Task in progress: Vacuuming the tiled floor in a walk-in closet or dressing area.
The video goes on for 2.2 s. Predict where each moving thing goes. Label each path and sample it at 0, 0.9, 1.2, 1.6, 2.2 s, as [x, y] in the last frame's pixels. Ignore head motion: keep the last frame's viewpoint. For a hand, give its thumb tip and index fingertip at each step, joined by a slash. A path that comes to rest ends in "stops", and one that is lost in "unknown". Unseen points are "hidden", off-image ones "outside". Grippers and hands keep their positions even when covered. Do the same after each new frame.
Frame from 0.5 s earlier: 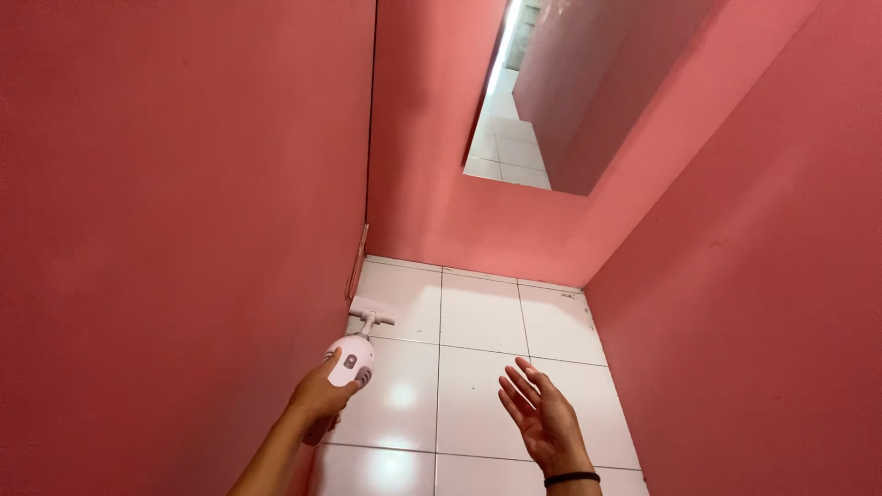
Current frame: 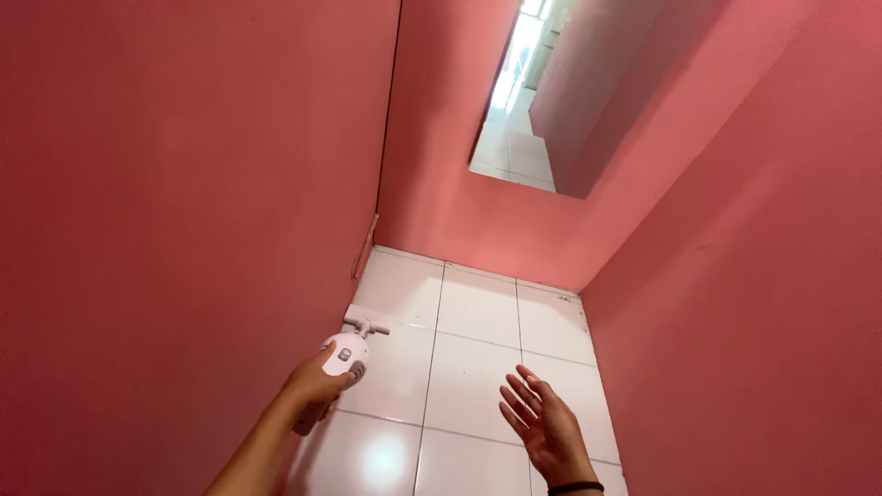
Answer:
pale pink stick vacuum cleaner: [343, 358] [333, 418] [330, 431] [315, 451] [332, 433]
left hand: [355, 377]/[333, 338] [340, 447]/[317, 394] [336, 457]/[310, 406] [322, 481]/[297, 424] [337, 464]/[319, 407]
right hand: [533, 379]/[519, 372] [517, 405]/[500, 396] [518, 419]/[500, 410] [521, 454]/[502, 439] [544, 451]/[521, 435]

